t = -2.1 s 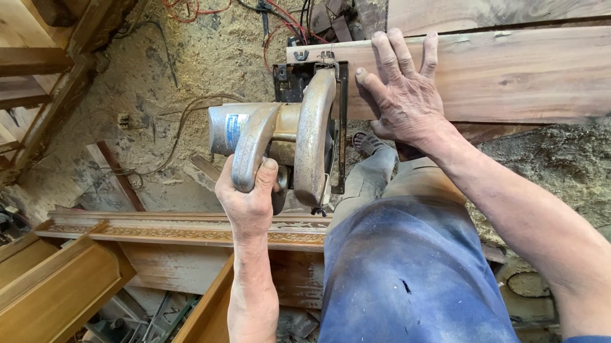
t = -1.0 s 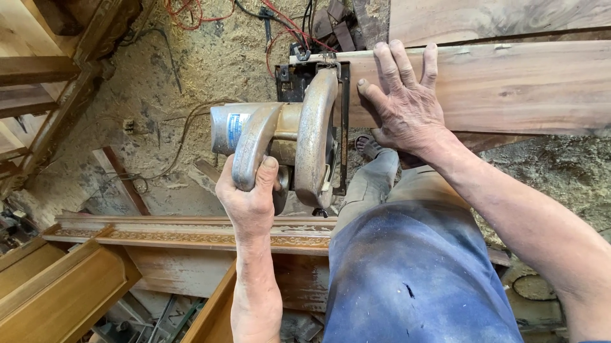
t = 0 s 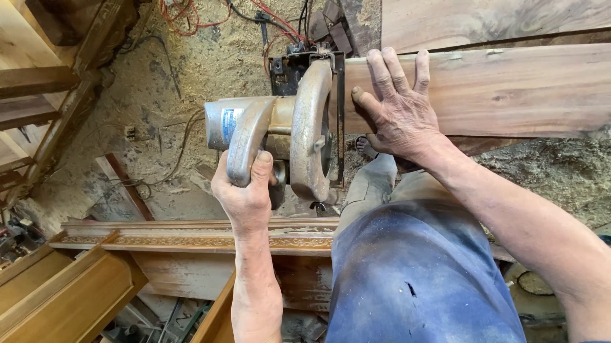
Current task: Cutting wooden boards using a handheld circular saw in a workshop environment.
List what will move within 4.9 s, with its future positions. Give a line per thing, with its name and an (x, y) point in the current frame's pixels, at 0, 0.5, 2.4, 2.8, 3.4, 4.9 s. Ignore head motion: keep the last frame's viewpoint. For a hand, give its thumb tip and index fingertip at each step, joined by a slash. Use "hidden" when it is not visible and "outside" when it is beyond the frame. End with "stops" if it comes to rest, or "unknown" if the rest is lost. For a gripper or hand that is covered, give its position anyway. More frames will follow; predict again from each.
silver handheld circular saw: (281, 129) (280, 116) hidden (314, 241) (283, 267) (319, 215)
long wooden board with grey knot: (473, 93) (482, 92) outside (487, 150) (484, 105) (481, 86)
left hand: (266, 152)/(260, 162) (263, 138)/(258, 146) unknown
right hand: (370, 117)/(359, 94) (370, 121)/(358, 93) outside (410, 128)/(421, 92) (403, 173)/(385, 105) (391, 143)/(380, 81)

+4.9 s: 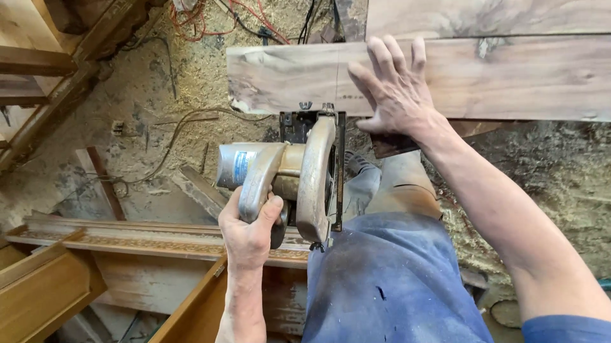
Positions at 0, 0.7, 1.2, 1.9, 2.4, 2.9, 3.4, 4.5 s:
silver handheld circular saw: (288, 173) (292, 168) (291, 166) (292, 162) (292, 159) (292, 156) (292, 152) (291, 139)
long wooden board with grey knot: (439, 79) (428, 86) stops
left hand: (277, 199)/(271, 198) (281, 192)/(274, 190) (281, 188)/(276, 188) (282, 186)/(277, 187) (282, 182)/(276, 186) (282, 179)/(276, 182) (282, 174)/(275, 178) (280, 159)/(272, 170)
right hand: (363, 129)/(355, 69) (346, 124)/(344, 70) (345, 120)/(349, 75) (345, 117)/(350, 78) (346, 114)/(352, 79) (347, 113)/(354, 83) (347, 109)/(354, 84) (346, 110)/(360, 91)

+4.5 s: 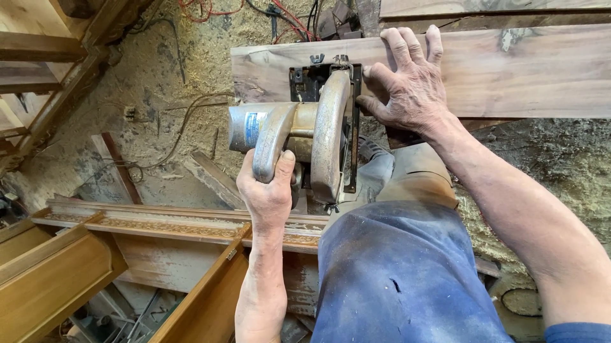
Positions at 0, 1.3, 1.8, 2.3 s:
silver handheld circular saw: (300, 131) (301, 109) (299, 99) (300, 95)
long wooden board with grey knot: (449, 74) (485, 76) (547, 75) (586, 75)
left hand: (289, 153)/(281, 163) (287, 126)/(280, 138) (287, 117)/(278, 128) (285, 108)/(275, 120)

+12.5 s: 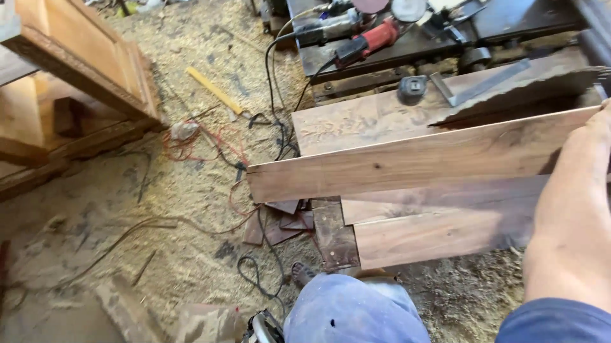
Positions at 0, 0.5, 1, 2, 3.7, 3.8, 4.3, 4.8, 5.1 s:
silver handheld circular saw: hidden hidden outside (273, 242) (279, 228) (280, 228) (279, 225) stops
long wooden board with cracked end: hidden (398, 171) (392, 153) (356, 169) (358, 178) stops

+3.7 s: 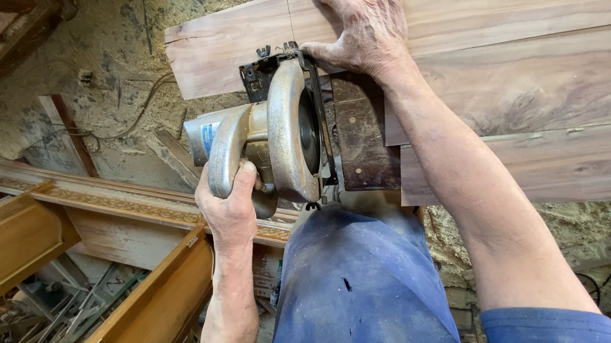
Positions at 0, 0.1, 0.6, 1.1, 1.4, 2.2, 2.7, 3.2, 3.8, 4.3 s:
silver handheld circular saw: (263, 131) (263, 132) (261, 129) (259, 126) (258, 122) (252, 113) (250, 106) (245, 100) (239, 90) (233, 74)
long wooden board with cracked end: (425, 21) (425, 21) (423, 22) (422, 22) (420, 20) (420, 14) (414, 11) (405, 7) (415, 5) outside
left hand: (247, 164)/(241, 158) (248, 164)/(244, 162) (248, 163)/(246, 161) (246, 160)/(244, 159) (245, 157)/(243, 156) (240, 144)/(239, 152) (241, 137)/(238, 149) (242, 128)/(235, 146) (239, 115)/(230, 134) (232, 95)/(225, 117)

